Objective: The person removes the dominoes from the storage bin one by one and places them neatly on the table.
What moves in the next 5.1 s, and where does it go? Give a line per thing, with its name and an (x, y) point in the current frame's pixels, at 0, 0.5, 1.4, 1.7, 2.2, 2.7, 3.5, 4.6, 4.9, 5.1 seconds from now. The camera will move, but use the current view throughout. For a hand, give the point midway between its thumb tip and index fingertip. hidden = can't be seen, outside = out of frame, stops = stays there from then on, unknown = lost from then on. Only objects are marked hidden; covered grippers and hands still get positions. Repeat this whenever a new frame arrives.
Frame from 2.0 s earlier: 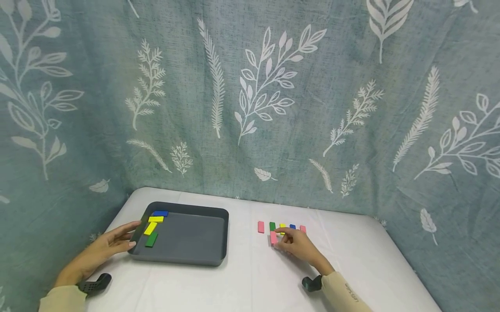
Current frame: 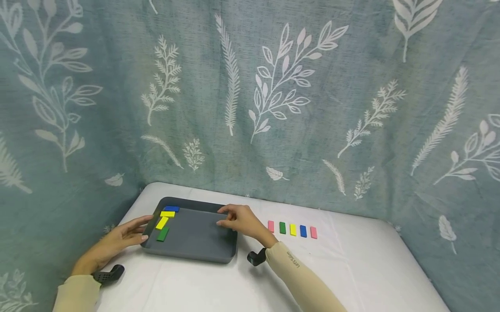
green domino: (163, 234) (163, 234) (163, 234) (163, 234) (163, 233) (165, 232) (189, 223) (240, 225) (254, 228) (263, 230)
right hand: (224, 216) (198, 221) (179, 226) (177, 227) (172, 231) (174, 229) (197, 221) (247, 223) (261, 226) (269, 228)

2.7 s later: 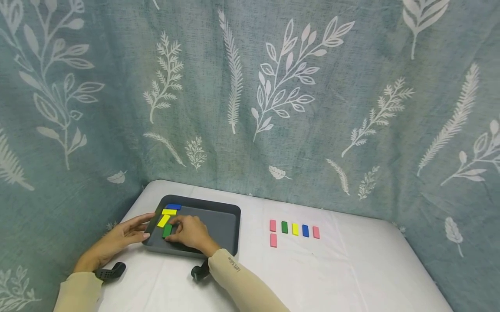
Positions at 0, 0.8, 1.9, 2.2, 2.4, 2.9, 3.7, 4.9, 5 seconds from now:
green domino: (167, 231) (191, 221) (242, 224) (256, 227) (265, 229) (279, 237) (285, 242) stops
right hand: (176, 228) (199, 219) (249, 222) (263, 225) (272, 227) (286, 236) (292, 239) (262, 210) (257, 209)

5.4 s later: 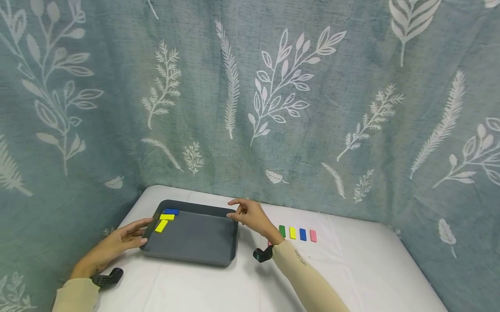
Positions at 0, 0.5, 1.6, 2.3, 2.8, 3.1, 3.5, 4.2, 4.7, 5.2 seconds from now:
blue domino: (171, 211) (171, 211) (171, 211) (173, 216) (173, 218) (173, 220) (173, 221) (185, 216) (198, 212) (217, 213)
right hand: (233, 208) (211, 207) (186, 214) (185, 218) (183, 217) (182, 218) (183, 219) (193, 213) (205, 210) (223, 211)

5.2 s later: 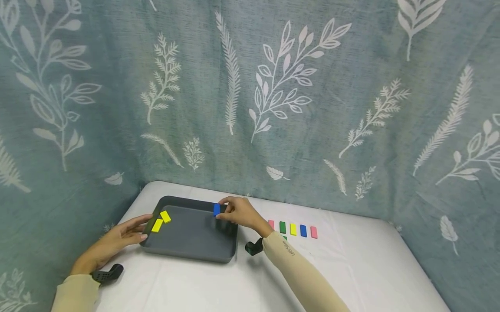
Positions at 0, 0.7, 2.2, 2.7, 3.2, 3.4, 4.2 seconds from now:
blue domino: (217, 210) (242, 216) (284, 232) (292, 239) (296, 244) stops
right hand: (224, 208) (249, 215) (290, 231) (298, 237) (301, 241) (300, 241) (299, 233)

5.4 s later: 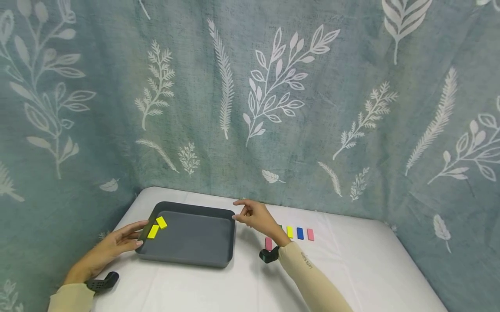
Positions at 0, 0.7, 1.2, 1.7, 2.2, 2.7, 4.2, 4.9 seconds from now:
yellow domino: (162, 223) (162, 223) (162, 223) (162, 223) (162, 223) (162, 223) (167, 223) (184, 217)
right hand: (239, 209) (210, 208) (192, 213) (180, 217) (171, 220) (169, 221) (175, 221) (192, 214)

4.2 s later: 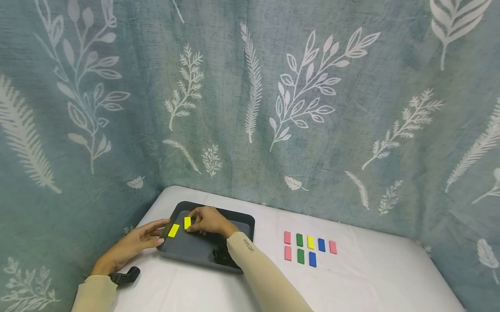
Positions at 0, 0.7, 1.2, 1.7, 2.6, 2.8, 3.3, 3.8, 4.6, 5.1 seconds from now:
yellow domino: (187, 223) (204, 218) (215, 218) (227, 218) (252, 222) (258, 224) (272, 230) (285, 240) (307, 257) (320, 259)
right hand: (196, 221) (212, 216) (223, 216) (235, 217) (258, 221) (264, 223) (278, 229) (291, 239) (311, 254) (325, 257)

